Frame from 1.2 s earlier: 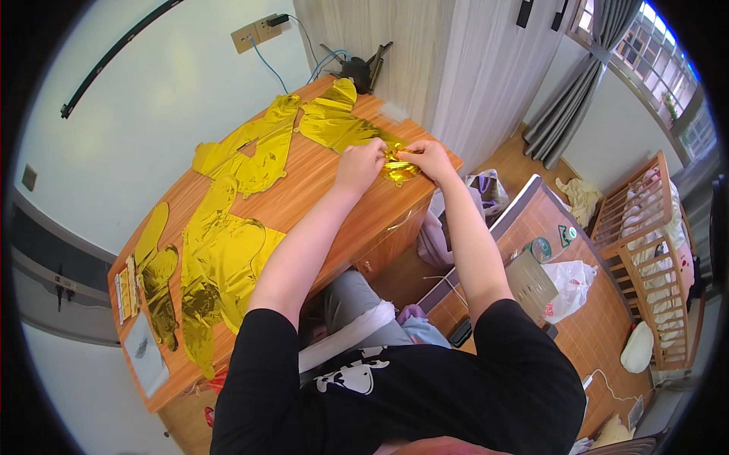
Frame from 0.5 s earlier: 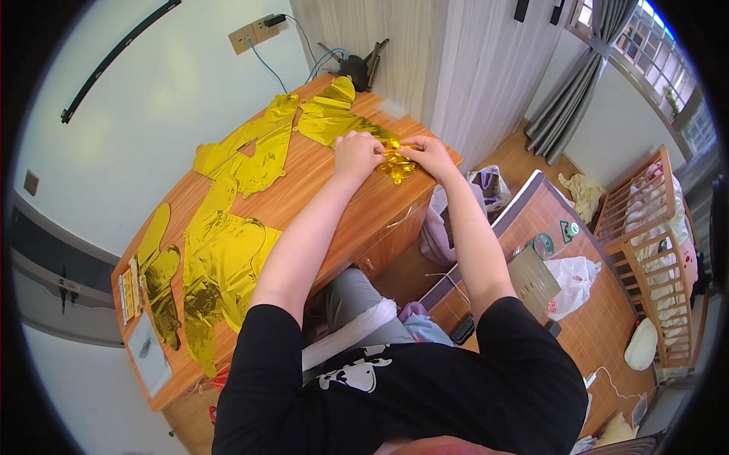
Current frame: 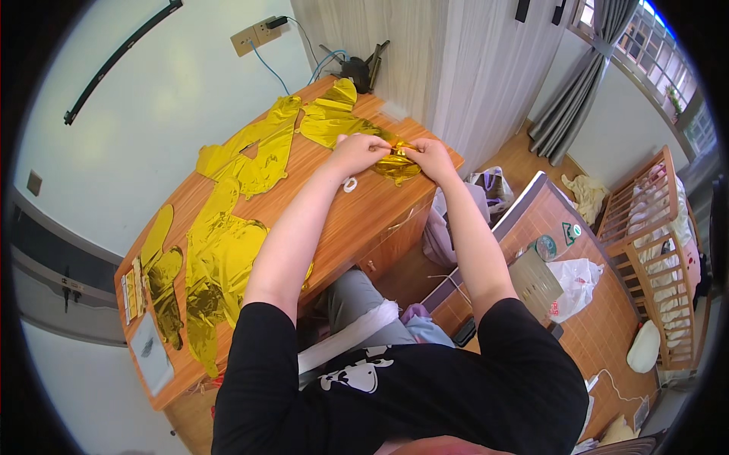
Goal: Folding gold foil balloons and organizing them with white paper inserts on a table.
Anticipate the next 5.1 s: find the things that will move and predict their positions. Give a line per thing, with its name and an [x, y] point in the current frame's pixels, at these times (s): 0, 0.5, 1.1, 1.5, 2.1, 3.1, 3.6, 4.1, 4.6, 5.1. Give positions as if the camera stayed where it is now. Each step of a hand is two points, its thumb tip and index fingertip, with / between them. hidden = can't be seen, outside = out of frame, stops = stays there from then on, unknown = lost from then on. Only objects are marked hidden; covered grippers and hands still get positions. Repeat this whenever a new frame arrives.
long gold foil balloon: [364, 133] [364, 132] [365, 133] [362, 134] [360, 134] [327, 236] [279, 291] [241, 262] [249, 267] [248, 264]
left hand: [390, 157]/[386, 152] [385, 161]/[381, 149] [389, 163]/[380, 153] [387, 166]/[380, 166] [374, 162]/[356, 151] [307, 234]/[332, 218] [252, 295]/[262, 279] [221, 264]/[191, 234] [242, 277]/[223, 246] [238, 267]/[220, 236]
right hand: [402, 150]/[405, 150] [401, 147]/[405, 148] [405, 138]/[410, 142] [404, 145]/[407, 143] [405, 151]/[401, 137] [394, 343]/[365, 322] [275, 195]/[271, 190] [235, 195]/[236, 195] [266, 250]/[260, 240] [268, 248]/[260, 240]

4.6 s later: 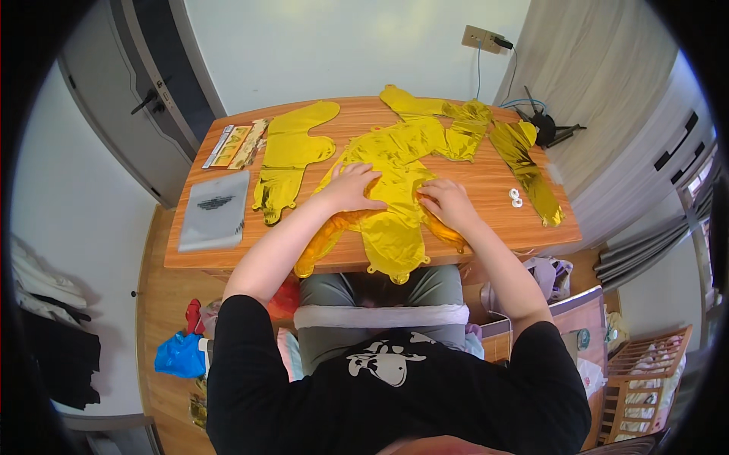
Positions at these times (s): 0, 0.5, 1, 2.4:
left hand: [382, 209]/[376, 172] [383, 198]/[378, 162] [362, 201]/[347, 155] [338, 197]/[341, 167]

